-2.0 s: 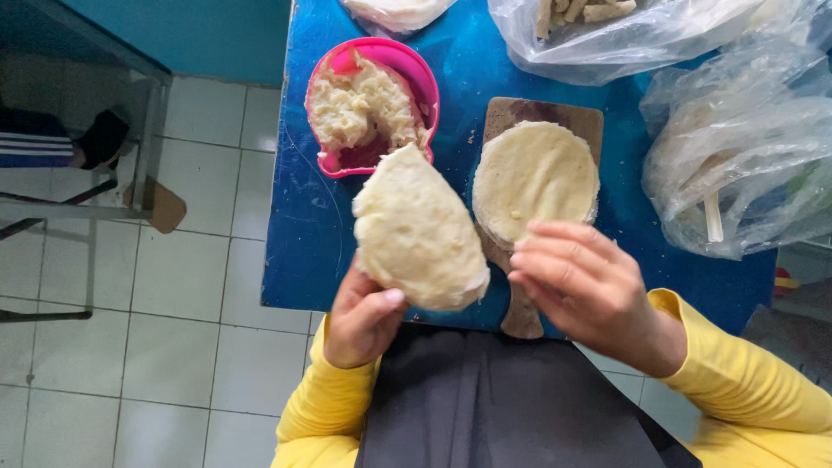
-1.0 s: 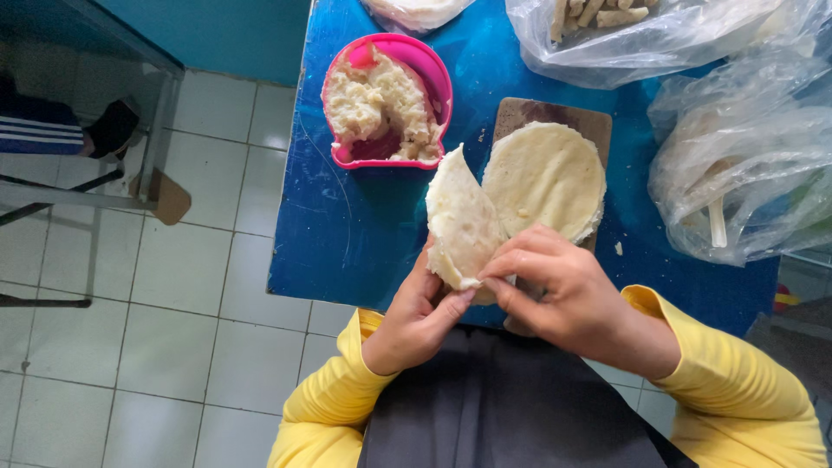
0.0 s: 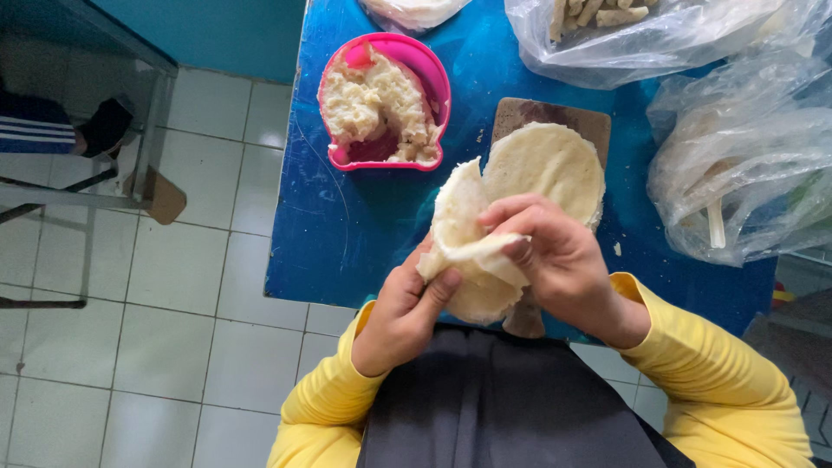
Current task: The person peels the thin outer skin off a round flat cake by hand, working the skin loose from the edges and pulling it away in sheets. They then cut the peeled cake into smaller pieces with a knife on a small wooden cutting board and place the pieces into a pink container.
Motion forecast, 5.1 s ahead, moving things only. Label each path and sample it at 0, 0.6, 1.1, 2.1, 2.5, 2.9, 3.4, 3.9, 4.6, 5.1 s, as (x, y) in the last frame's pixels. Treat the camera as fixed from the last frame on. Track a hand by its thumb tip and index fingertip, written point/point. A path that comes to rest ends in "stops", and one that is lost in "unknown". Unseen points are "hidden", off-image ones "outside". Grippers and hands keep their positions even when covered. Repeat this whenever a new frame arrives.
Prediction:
stack of thin round pastry skins: (471, 254) (425, 279) (348, 265) (359, 265) (388, 265) (458, 237) (466, 226) (469, 227) (462, 226) (460, 219)
thin round pastry skin: (485, 234) (514, 237) (600, 131) (533, 193) (534, 192) (544, 181) stops
left hand: (455, 276)/(460, 227) (387, 290)/(407, 248) (299, 291)/(311, 247) (315, 291)/(323, 246) (347, 287)/(360, 246) (425, 278)/(442, 221) (458, 284)/(459, 217) (469, 292)/(462, 220) (466, 280)/(456, 217) (461, 271)/(458, 217)
right hand: (510, 250)/(500, 247) (577, 195)/(534, 199) (636, 172)/(621, 152) (551, 157)/(554, 148) (544, 137)/(544, 127) (518, 247)/(529, 239) (484, 290)/(489, 269) (498, 272)/(495, 265) (509, 254)/(505, 251) (476, 278)/(476, 235)

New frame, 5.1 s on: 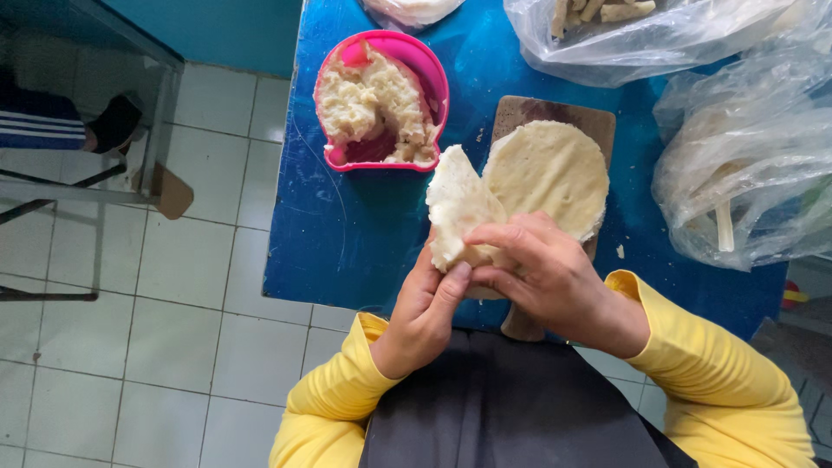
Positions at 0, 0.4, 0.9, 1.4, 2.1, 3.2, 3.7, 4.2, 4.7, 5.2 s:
stack of thin round pastry skins: (462, 218) (465, 224) (466, 218) (466, 234) (470, 247) (348, 244) (349, 239) (343, 239) (342, 241) (387, 244)
thin round pastry skin: (465, 213) (469, 216) (474, 219) (473, 221) (493, 218) (543, 183) (539, 189) (530, 195) stops
left hand: (462, 271)/(459, 216) (472, 275)/(467, 218) (479, 282)/(476, 226) (455, 262)/(464, 221) (458, 276)/(466, 229) (290, 265)/(304, 223) (293, 257)/(309, 217) (285, 261)/(297, 218) (284, 262)/(299, 222) (332, 265)/(350, 220)
right hand: (476, 279)/(476, 235) (493, 243)/(494, 232) (462, 290)/(480, 222) (491, 246)/(486, 231) (503, 226)/(504, 214) (528, 215)/(511, 197) (531, 254)/(510, 235) (593, 202)/(602, 196) (583, 204)/(596, 210) (540, 257)/(544, 248)

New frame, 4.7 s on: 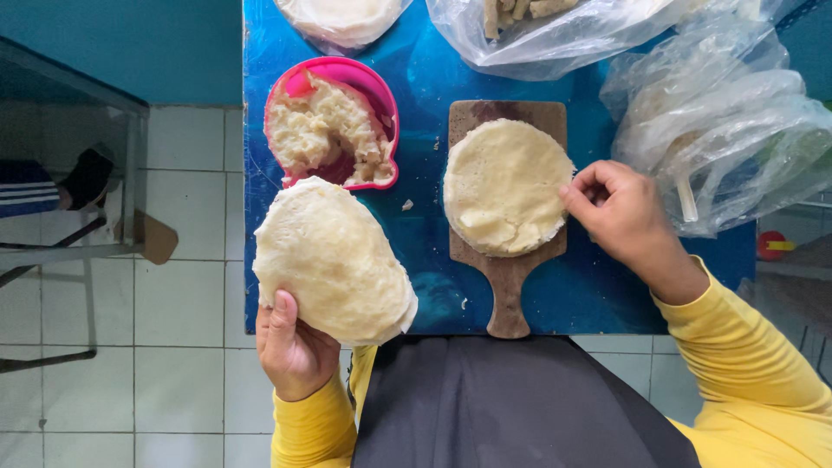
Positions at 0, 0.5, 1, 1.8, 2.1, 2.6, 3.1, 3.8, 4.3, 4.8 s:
stack of thin round pastry skins: (333, 263) (376, 258) (446, 232) (459, 242) (453, 239) (455, 240) (461, 237) (452, 247) (419, 249) (427, 261)
thin round pastry skin: hidden hidden hidden (468, 228) (458, 231) (460, 225) (475, 219) (471, 241) (462, 248) (460, 261)
left hand: (278, 292)/(287, 250) (326, 288)/(337, 241) (439, 295)/(428, 222) (461, 282)/(439, 219) (455, 281)/(435, 220) (460, 270)/(445, 215) (462, 284)/(460, 231) (476, 304)/(446, 259) (414, 272)/(403, 264) (458, 300)/(409, 232)
right hand: (559, 189)/(573, 193) (527, 248)/(529, 238) (484, 297)/(487, 281) (507, 224)/(502, 221) (486, 289)/(474, 245) (487, 266)/(480, 258) (480, 270)/(486, 226) (470, 263)/(469, 236) (494, 222)/(481, 222) (454, 270)/(451, 259)

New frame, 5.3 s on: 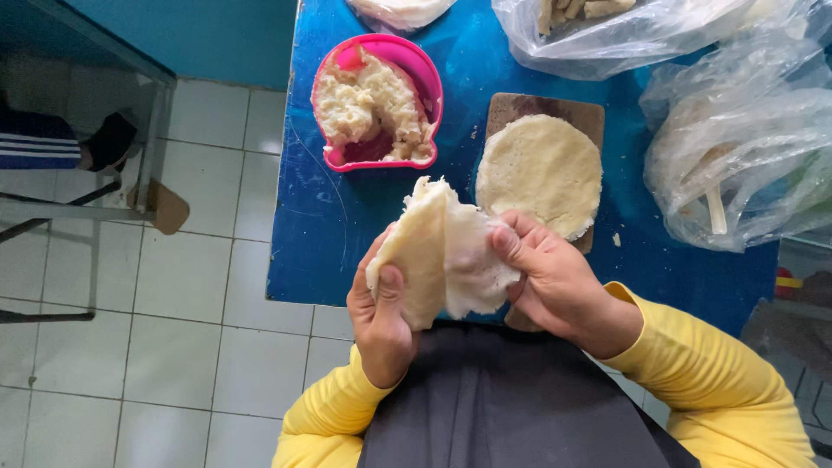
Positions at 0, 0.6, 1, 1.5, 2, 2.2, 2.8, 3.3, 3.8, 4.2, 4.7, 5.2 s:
stack of thin round pastry skins: (416, 254) (395, 252) (334, 243) (288, 247) (327, 242) (350, 244) (517, 239) (465, 224) (472, 240) (472, 241) (468, 241) (476, 242)
thin round pastry skin: (477, 257) (489, 255) (515, 257) (581, 135) (539, 181) (537, 180) (542, 174) stops
left hand: (388, 269)/(394, 231) (336, 248)/(378, 211) (265, 266)/(293, 214) (303, 284)/(234, 241) (256, 257)/(286, 212) (286, 263)/(315, 222) (413, 300)/(406, 204) (386, 249)/(461, 214) (431, 261)/(474, 228) (476, 296)/(484, 233) (453, 287)/(476, 228) (492, 302)/(493, 248)
right hand: (505, 228)/(486, 236) (549, 242)/(511, 236) (611, 222)/(585, 219) (620, 191)/(591, 167) (535, 246)/(516, 218) (512, 268)/(515, 228) (577, 201)/(523, 186) (491, 301)/(489, 282) (506, 297)/(492, 279) (512, 300)/(490, 278) (540, 295)/(512, 273) (495, 291)/(488, 272)

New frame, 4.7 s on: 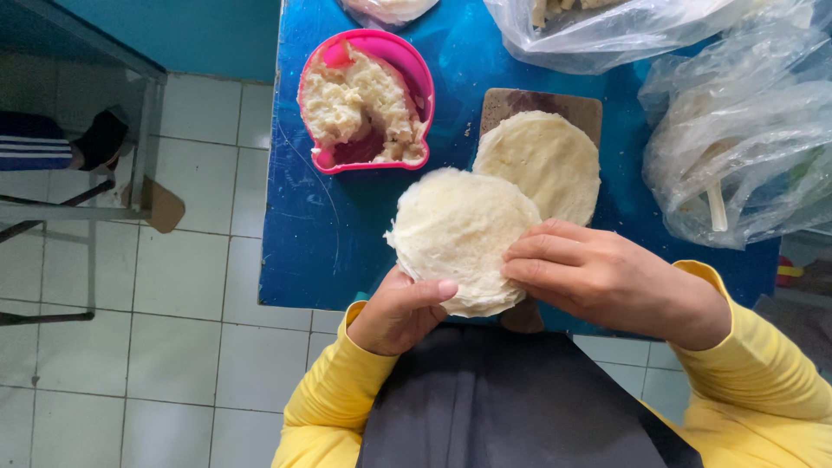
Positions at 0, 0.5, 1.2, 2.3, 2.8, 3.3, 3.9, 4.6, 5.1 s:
stack of thin round pastry skins: (464, 241) (473, 241) (460, 242) (460, 219) (459, 226) (448, 222) (403, 224) (312, 220) (321, 220)
thin round pastry skin: hidden hidden (464, 233) (471, 209) (470, 216) (468, 209) (467, 213) (632, 152) (531, 184)
left hand: (449, 287)/(472, 225) (490, 301)/(490, 245) (476, 299)/(475, 238) (477, 280)/(462, 230) (460, 259)/(460, 230) (435, 257)/(445, 225) (385, 230)/(397, 199) (252, 240)/(275, 194) (262, 238)/(283, 194)
right hand: (537, 294)/(509, 273) (493, 290)/(485, 271) (489, 255)/(476, 244) (473, 257)/(462, 241) (467, 264)/(464, 230) (486, 231)/(480, 203) (512, 199)/(498, 200) (655, 135)/(649, 149) (546, 150)/(543, 135)

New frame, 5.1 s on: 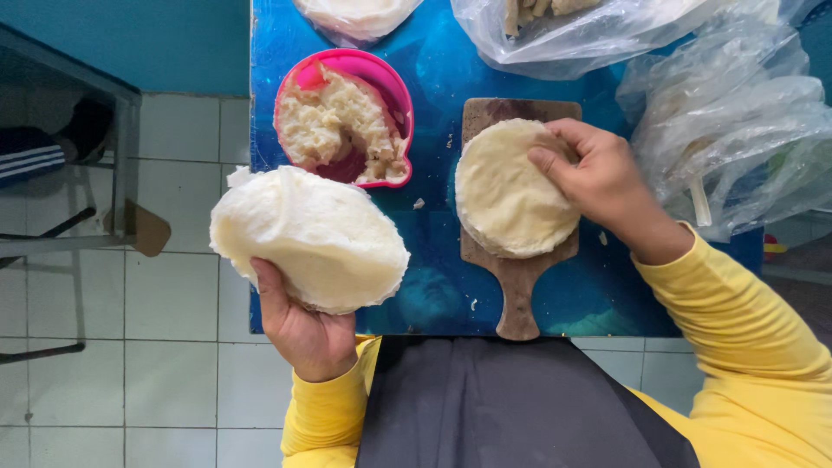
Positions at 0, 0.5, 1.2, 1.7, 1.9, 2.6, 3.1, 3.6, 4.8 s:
stack of thin round pastry skins: (309, 239) (343, 240) (360, 245) (368, 241) (379, 241) (402, 243) (431, 231) (435, 239) (360, 252)
thin round pastry skin: hidden hidden hidden hidden hidden hidden hidden (449, 215) (511, 178)
left hand: (250, 263)/(269, 215) (284, 263)/(305, 217) (298, 268)/(321, 218) (307, 264)/(328, 212) (321, 259)/(341, 211) (350, 256)/(372, 211) (378, 256)/(419, 212) (381, 251)/(426, 205) (279, 268)/(315, 224)
right hand: (529, 152)/(526, 136) (531, 184)/(548, 125) (527, 248)/(525, 237) (517, 255)/(520, 244) (510, 166)/(517, 156) (509, 137)/(516, 129) (499, 186)/(509, 183) (502, 251)/(502, 244) (540, 164)/(542, 127)

